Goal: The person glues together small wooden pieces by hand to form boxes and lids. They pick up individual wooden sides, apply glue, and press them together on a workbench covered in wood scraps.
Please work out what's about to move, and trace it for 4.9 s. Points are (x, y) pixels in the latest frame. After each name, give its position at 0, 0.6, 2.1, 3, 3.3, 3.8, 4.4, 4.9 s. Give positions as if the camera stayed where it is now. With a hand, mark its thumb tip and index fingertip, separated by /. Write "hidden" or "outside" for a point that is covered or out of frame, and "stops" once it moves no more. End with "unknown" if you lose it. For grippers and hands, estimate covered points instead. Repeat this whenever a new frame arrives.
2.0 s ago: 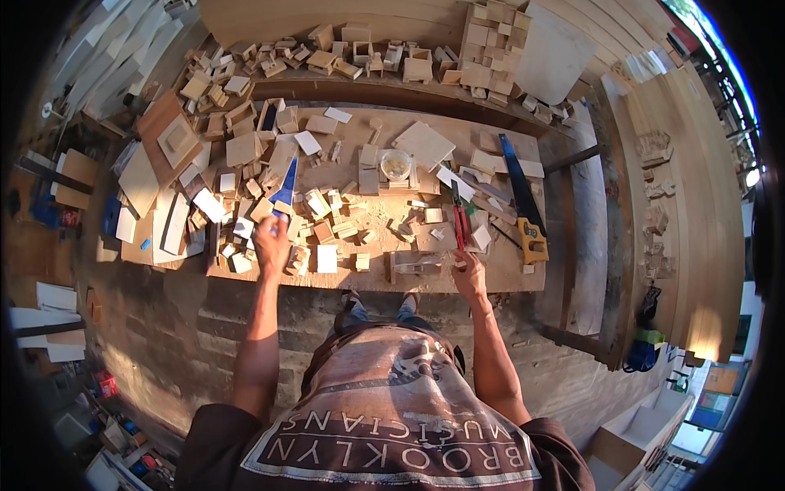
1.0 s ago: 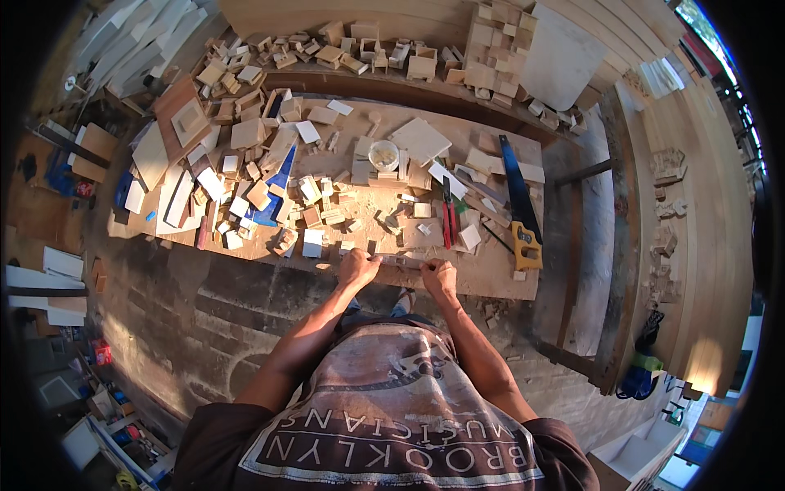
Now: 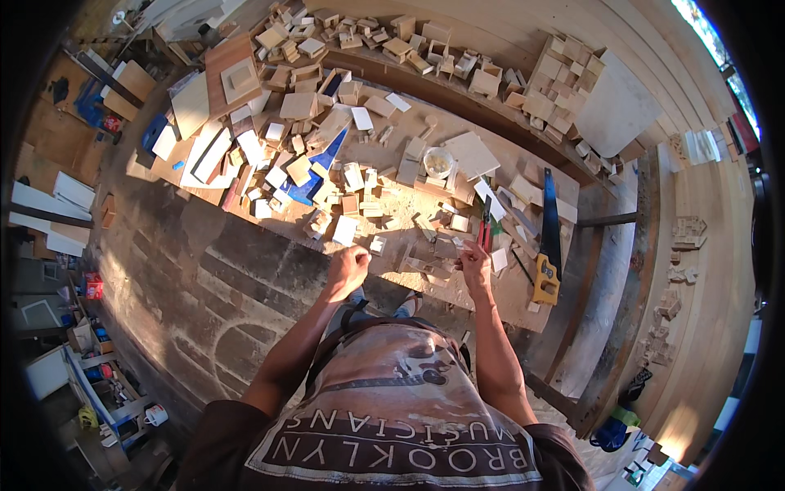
left hand: (368, 256)/(367, 257) (389, 220)/(387, 218) (390, 248)/(392, 243) (405, 258)/(398, 258) (403, 257)/(395, 259) (397, 258)/(393, 256) (398, 245)/(392, 250) (375, 195)/(374, 194)
right hand: (462, 251)/(461, 245) (461, 249)/(461, 245) (461, 286)/(462, 278) (442, 278)/(448, 276) (492, 286)/(500, 277) (484, 281)/(473, 287) (474, 260)/(478, 260) (443, 202)/(458, 159)

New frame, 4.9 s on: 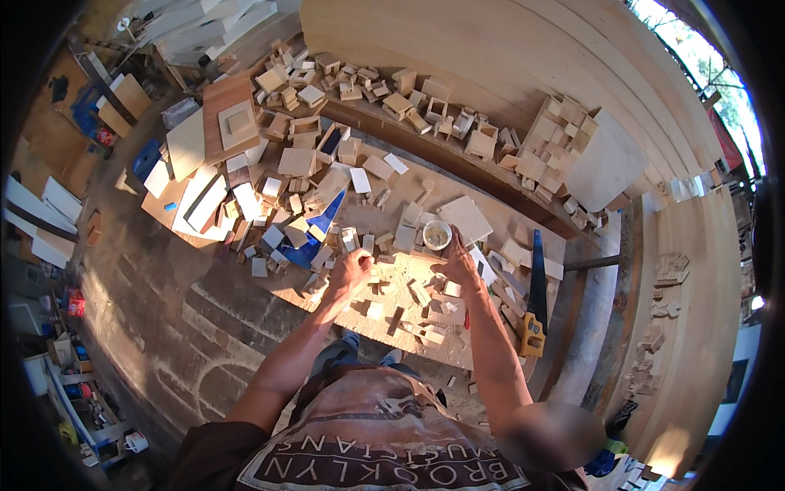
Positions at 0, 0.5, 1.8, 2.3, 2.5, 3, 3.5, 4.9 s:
clear plastic glue cup: (437, 234) (441, 253) (436, 235) stops
small pale wooden block: hidden hidden hidden (406, 273) (410, 280) (426, 286) (430, 307) (430, 313)
left hand: (370, 260)/(368, 258) (345, 240)/(346, 239) (321, 242)/(322, 239) (397, 277)/(401, 273) (404, 283)/(407, 278) (363, 241)/(367, 238) (381, 246)/(383, 231) (358, 230)/(360, 227)
right hand: (435, 265)/(451, 224) (442, 278)/(453, 246) (396, 247)/(396, 246) (410, 275)/(408, 269) (414, 285)/(413, 278) (431, 293)/(429, 282) (430, 303)/(430, 301) (431, 307)/(427, 311)

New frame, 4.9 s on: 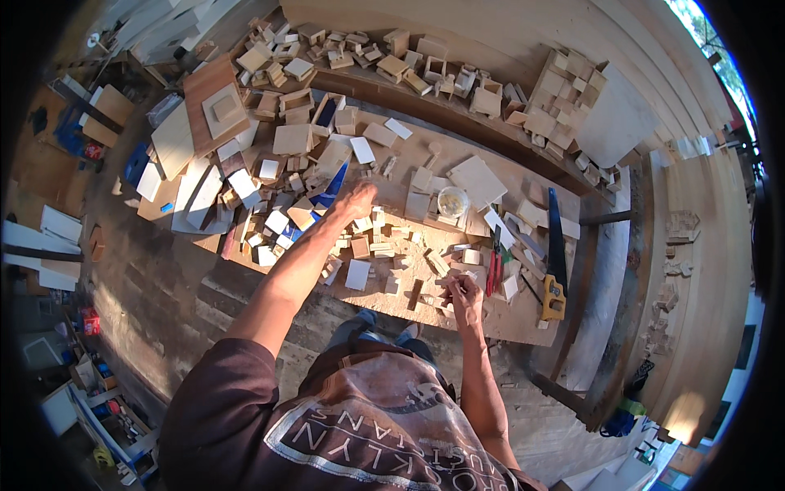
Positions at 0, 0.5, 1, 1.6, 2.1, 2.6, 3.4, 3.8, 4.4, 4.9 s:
small pale wooden block: (450, 284) (444, 280) (452, 275) (468, 293) (445, 302) (444, 300) (456, 303) (449, 300) stops
small wooden box piece: (372, 187) (371, 177) (369, 190) (440, 298) (434, 302) (435, 299) (444, 303) stops
left hand: (367, 202)/(369, 198) (371, 183)/(376, 175) (368, 196)/(375, 189) (433, 302)/(437, 297) (420, 303)/(427, 289) (420, 302)/(428, 287) (410, 307)/(411, 292) (395, 309)/(394, 296) stops
right hand: (451, 277)/(447, 281) (444, 274)/(442, 278) (454, 272)/(452, 271) (467, 298)/(470, 284) (452, 308)/(451, 299) stops

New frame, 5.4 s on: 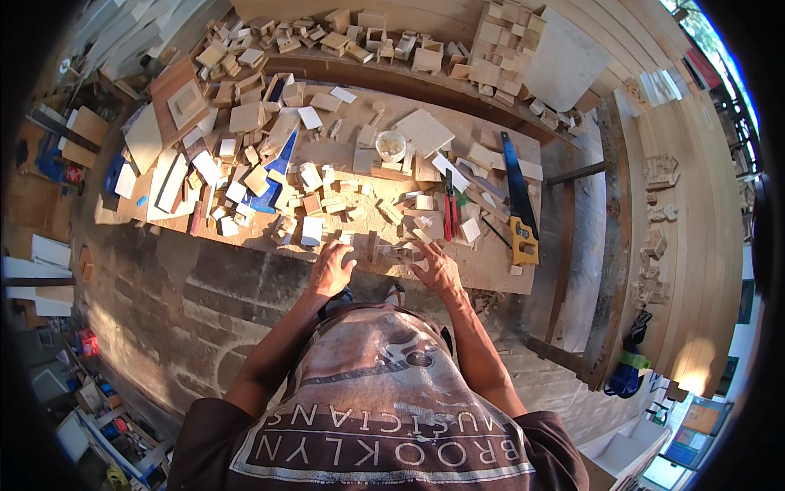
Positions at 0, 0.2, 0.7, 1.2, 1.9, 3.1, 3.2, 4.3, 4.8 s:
small wooden box piece: (401, 250) (401, 250) (401, 250) (401, 250) (403, 252) (380, 158) (381, 157) (402, 195) (396, 195)
thin glue applicator stick: hidden hidden hidden hidden hidden (393, 155) (394, 154) (421, 194) (415, 195)
left hand: (353, 262)/(350, 249) (353, 262)/(350, 249) (351, 263)/(348, 251) (350, 265)/(348, 252) (355, 259)/(352, 248) (378, 189)/(383, 152) (377, 189)/(383, 152) (387, 191)/(397, 181) (381, 190)/(393, 182)
right hand: (417, 264)/(416, 248) (420, 263)/(416, 250) (416, 262)/(419, 250) (416, 262)/(419, 248) (414, 257)/(415, 246) (397, 154)/(402, 152) (397, 153)/(402, 152) (434, 202)/(432, 194) (429, 209)/(424, 198)

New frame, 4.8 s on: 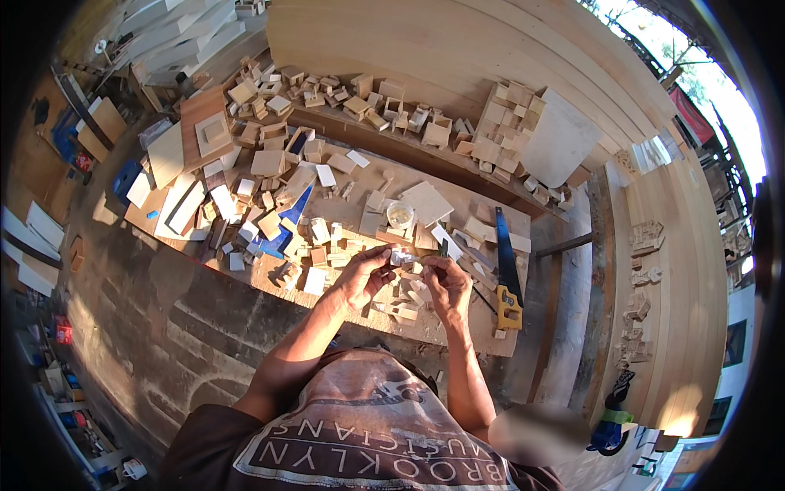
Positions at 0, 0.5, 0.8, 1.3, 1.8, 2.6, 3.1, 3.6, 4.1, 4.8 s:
small wooden box piece: (400, 258) (380, 257) (376, 272) (405, 304) (400, 307) (402, 307) (407, 309) (406, 310) (407, 308) (409, 314)
thin glue applicator stick: (416, 259) (422, 232) (409, 204) hidden hidden hidden hidden hidden hidden hidden
left hand: (386, 252)/(398, 246) (373, 254)/(381, 248) (378, 276)/(379, 268) (401, 315)/(406, 294) (384, 313)/(390, 303) (395, 311)/(393, 307) (396, 315)/(398, 306) (395, 314)/(394, 313) (396, 311)/(395, 311) (399, 318)/(403, 308)
right hand: (426, 272)/(423, 263) (427, 239)/(426, 233) (410, 215)/(411, 208) (411, 317)/(409, 309) (411, 315)/(410, 310) (408, 317)/(408, 311) (425, 322)/(429, 309) (429, 317)/(431, 311) (418, 304)/(423, 303) (415, 321)/(417, 323)

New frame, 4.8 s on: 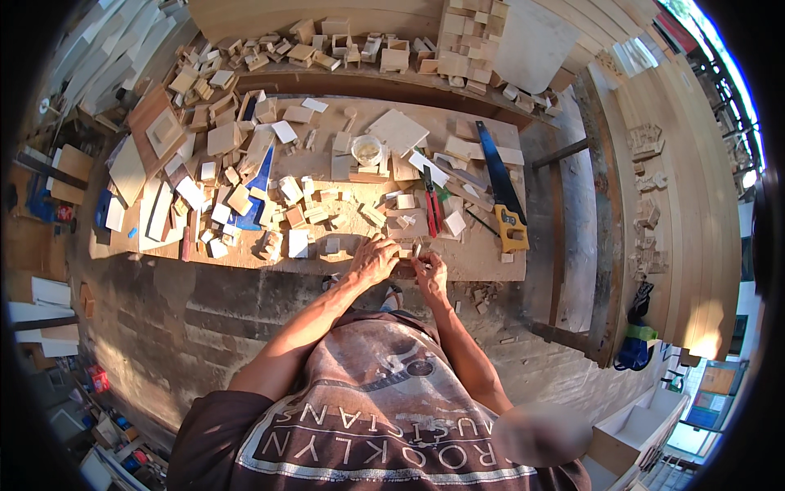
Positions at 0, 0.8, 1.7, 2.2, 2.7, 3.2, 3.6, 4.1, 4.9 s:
small wooden box piece: (406, 253) (400, 249) (399, 249) (405, 254) (406, 253) (395, 236) (354, 207) (354, 172) (356, 177)
left hand: (396, 261)/(397, 249) (389, 259)/(388, 240) (386, 259)/(384, 246) (396, 258)/(398, 250) (396, 257)/(399, 247) (394, 236)/(395, 230) (353, 210)/(358, 201) (357, 187)/(352, 159) (364, 185)/(363, 163)
right hand: (413, 259)/(417, 262) (415, 257)/(414, 254) (414, 258)/(414, 255) (413, 255)/(412, 254) (411, 254)/(412, 253) (401, 239)/(401, 233) (404, 196)/(403, 193) (380, 154)/(382, 149) (397, 145)/(397, 146)

